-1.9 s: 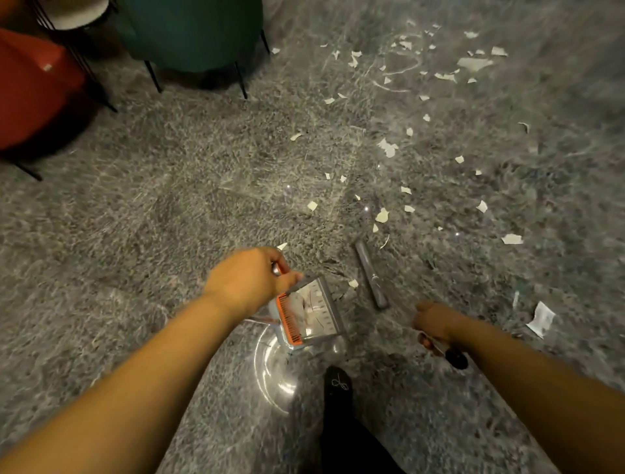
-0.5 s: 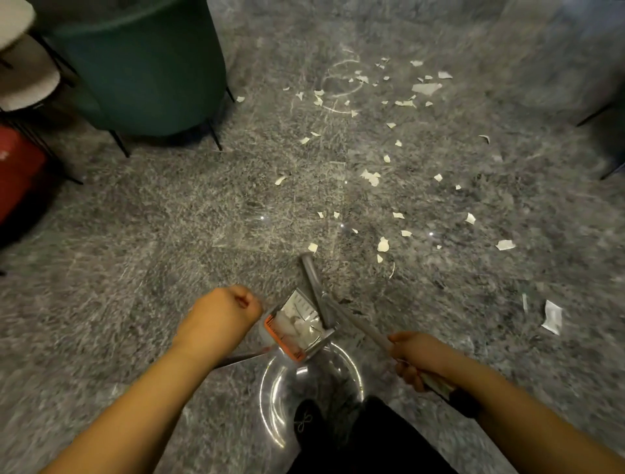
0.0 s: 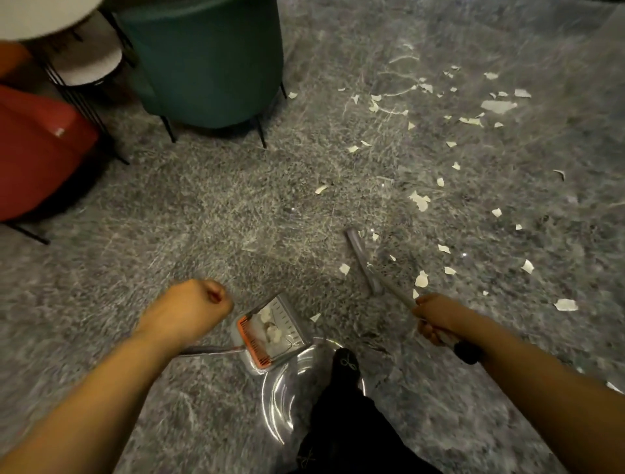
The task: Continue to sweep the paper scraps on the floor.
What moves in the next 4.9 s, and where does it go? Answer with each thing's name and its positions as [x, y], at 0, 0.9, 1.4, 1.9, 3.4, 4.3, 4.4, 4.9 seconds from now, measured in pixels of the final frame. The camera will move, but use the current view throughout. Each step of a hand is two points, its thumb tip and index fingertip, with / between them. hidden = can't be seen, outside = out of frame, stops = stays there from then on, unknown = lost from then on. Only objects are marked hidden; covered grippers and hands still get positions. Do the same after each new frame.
grey broom with metal handle: [377, 276] [292, 316] [347, 237] [427, 185] [453, 209] [462, 249] [450, 244] [521, 230]
grey dustpan with orange comb: [272, 331] [246, 312] [291, 248] [357, 173] [400, 176] [450, 196] [447, 193] [474, 175]
small white paper scrap: [422, 280] [422, 280] [422, 280] [422, 280] [422, 280] [403, 269] hidden hidden
left hand: [227, 296]/[223, 310] [201, 273]/[199, 289] [243, 218]/[243, 231] [338, 137]/[335, 145] [397, 137]/[384, 142] [464, 154]/[454, 159] [462, 152]/[453, 157] [472, 126]/[465, 133]
right hand: [420, 312]/[414, 309] [339, 349]/[331, 345] [388, 284]/[379, 275] [453, 221]/[450, 218] [461, 263]/[460, 253] [467, 299]/[460, 294] [467, 289]/[459, 285] [533, 281]/[529, 272]

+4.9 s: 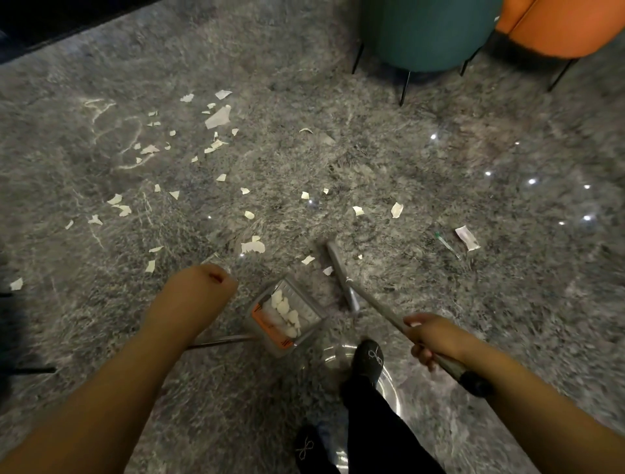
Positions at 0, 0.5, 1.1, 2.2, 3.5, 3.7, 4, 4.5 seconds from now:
grey broom with metal handle: [357, 289] [388, 211] [334, 232] [441, 152] [419, 146] [449, 140] [505, 151] [586, 162]
grey dustpan with orange comb: [285, 315] [299, 237] [296, 214] [382, 134] [393, 118] [419, 114] [475, 119] [540, 124]
left hand: [231, 274]/[233, 290] [268, 195]/[264, 206] [256, 184]/[256, 192] [360, 100]/[350, 113] [375, 89]/[373, 96] [401, 85]/[398, 88] [465, 86]/[455, 93] [540, 95]/[530, 103]
right hand: [410, 331]/[399, 322] [424, 236]/[419, 238] [371, 247]/[364, 254] [478, 180]/[470, 178] [458, 165]/[449, 174] [485, 169]/[473, 168] [544, 179]/[530, 184] [620, 190]/[614, 190]

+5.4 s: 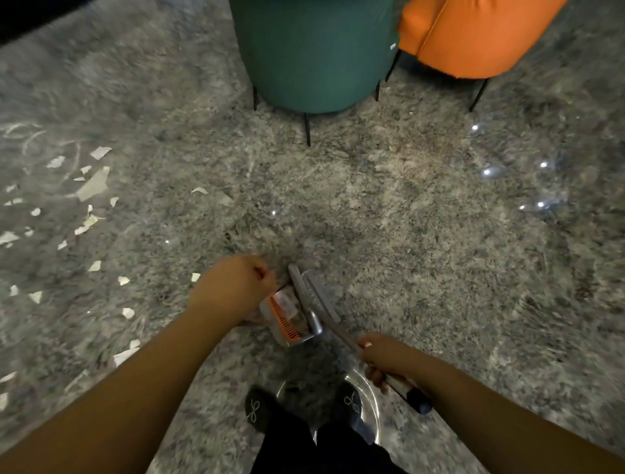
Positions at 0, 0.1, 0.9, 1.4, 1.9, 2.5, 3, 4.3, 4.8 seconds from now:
grey broom with metal handle: [324, 318] [301, 319] [166, 274] [98, 291] [9, 364] [40, 442] outside outside outside
grey dustpan with orange comb: [293, 311] [268, 310] [34, 358] outside outside outside outside outside outside
left hand: [266, 271]/[265, 283] [228, 275]/[227, 284] outside outside outside outside outside outside outside
right hand: [360, 355]/[347, 358] [340, 352]/[328, 353] [203, 287]/[200, 287] [137, 286]/[128, 288] [59, 336]/[59, 338] [74, 386]/[70, 397] [7, 319]/[11, 327] outside outside

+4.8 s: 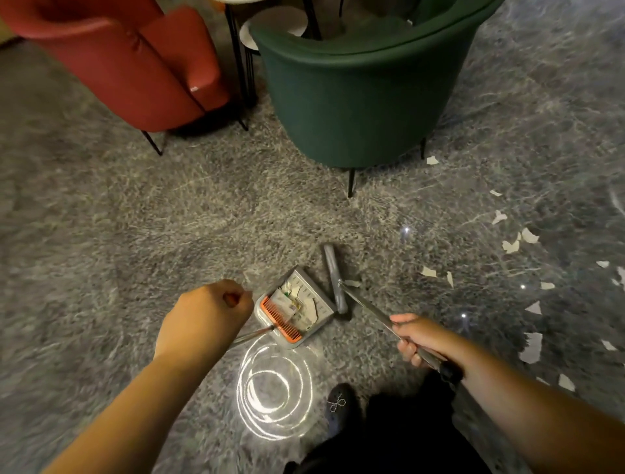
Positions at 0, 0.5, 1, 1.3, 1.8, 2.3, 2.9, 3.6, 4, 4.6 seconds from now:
grey broom with metal handle: [352, 293] [445, 270] [602, 282] outside [598, 175] [551, 107] [536, 54] [547, 75] [593, 109] [597, 96]
grey dustpan with orange comb: [295, 308] [408, 254] [578, 233] [619, 215] [556, 144] [538, 84] [560, 42] [565, 40] [559, 63] [556, 64]
left hand: [250, 289]/[249, 301] [362, 233]/[364, 246] [517, 201]/[523, 214] [555, 171]/[558, 185] [511, 99]/[513, 106] [513, 63]/[511, 64] [544, 35]/[539, 32] [544, 24]/[541, 20] [543, 26]/[535, 27] [550, 31]/[542, 34]
right hand: [395, 327]/[388, 317] [500, 306]/[484, 298] outside outside outside/[615, 212] [587, 146]/[573, 146] [563, 80]/[553, 80] [569, 105]/[560, 100] [602, 149]/[601, 136] [603, 135]/[600, 132]

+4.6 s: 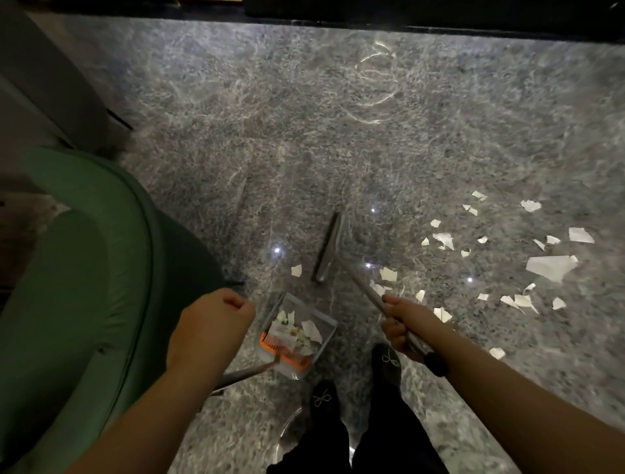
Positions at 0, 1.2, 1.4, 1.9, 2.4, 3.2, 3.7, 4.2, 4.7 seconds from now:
grey broom with metal handle: [342, 262] [406, 295] [460, 314] [578, 368] outside [619, 432] [574, 411] outside outside
grey dustpan with orange comb: [295, 335] [341, 316] [388, 314] [528, 342] outside outside outside outside outside
left hand: [250, 297]/[248, 315] [323, 280]/[316, 292] [376, 275]/[369, 284] [491, 297]/[478, 307] outside outside outside outside/[615, 322] outside
right hand: [387, 308]/[379, 298] [443, 349]/[435, 336] [495, 373]/[490, 361] [611, 433]/[615, 430] outside outside outside outside outside

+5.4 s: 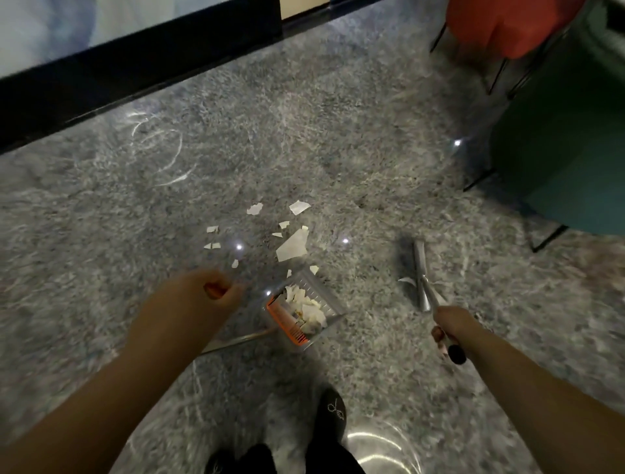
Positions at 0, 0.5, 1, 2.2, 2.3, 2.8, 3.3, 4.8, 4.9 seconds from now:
grey broom with metal handle: [427, 285] [341, 288] [355, 248] [319, 202] [302, 200] [280, 148] [294, 143] [260, 223] [261, 229]
grey dustpan with orange comb: [304, 310] [257, 290] [248, 250] [279, 178] [254, 178] [211, 165] [230, 157] [265, 273] [265, 278]
large white paper piece: [293, 245] [293, 245] [293, 245] [293, 245] [293, 245] [293, 245] [295, 213] [261, 280] [263, 283]
left hand: [242, 283]/[233, 300] [200, 272]/[195, 288] [201, 224]/[194, 239] [219, 179]/[222, 190] [196, 182]/[199, 191] [154, 168]/[156, 177] [178, 174]/[187, 181] [216, 298]/[223, 304] [215, 304]/[223, 310]
right hand: [442, 318]/[436, 316] [374, 325]/[362, 324] [373, 294]/[362, 291] [359, 228]/[349, 226] [343, 221]/[333, 227] [314, 171]/[303, 173] [324, 145]/[321, 146] [294, 202]/[291, 211] [296, 207]/[291, 216]

